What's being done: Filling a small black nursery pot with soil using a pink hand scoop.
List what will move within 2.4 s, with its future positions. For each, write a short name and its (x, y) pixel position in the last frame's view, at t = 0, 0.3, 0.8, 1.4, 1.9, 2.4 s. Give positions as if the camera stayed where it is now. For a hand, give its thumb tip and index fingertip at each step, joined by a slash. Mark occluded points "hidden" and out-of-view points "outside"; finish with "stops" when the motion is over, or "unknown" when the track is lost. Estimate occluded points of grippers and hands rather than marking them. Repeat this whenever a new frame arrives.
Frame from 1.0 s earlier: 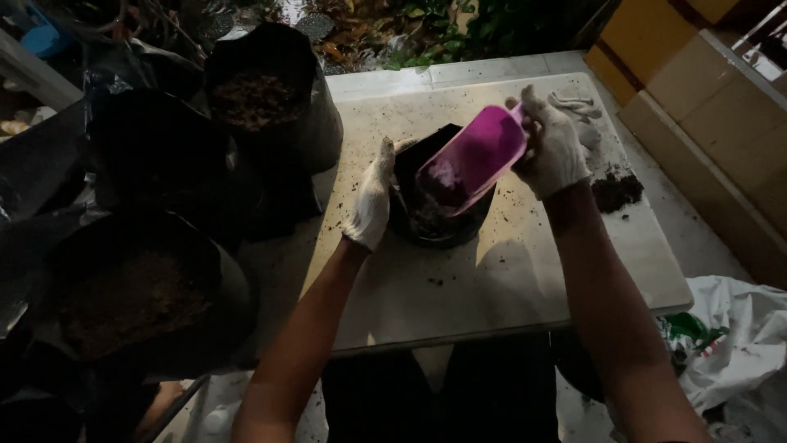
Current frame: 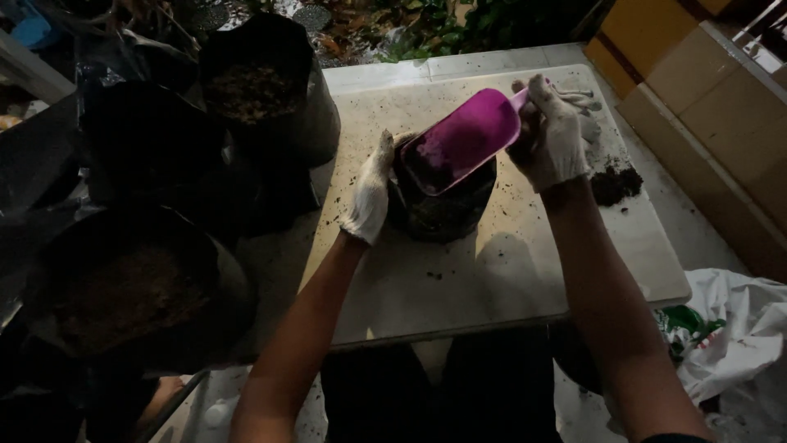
left hand: (384, 133)/(416, 131) (382, 136)/(418, 127) (383, 132)/(420, 129) (389, 124)/(409, 115) (387, 129)/(415, 119) (382, 136)/(418, 128)
right hand: (536, 78)/(516, 101) (519, 84)/(508, 100) (528, 81)/(511, 95) (510, 87)/(505, 98) stops

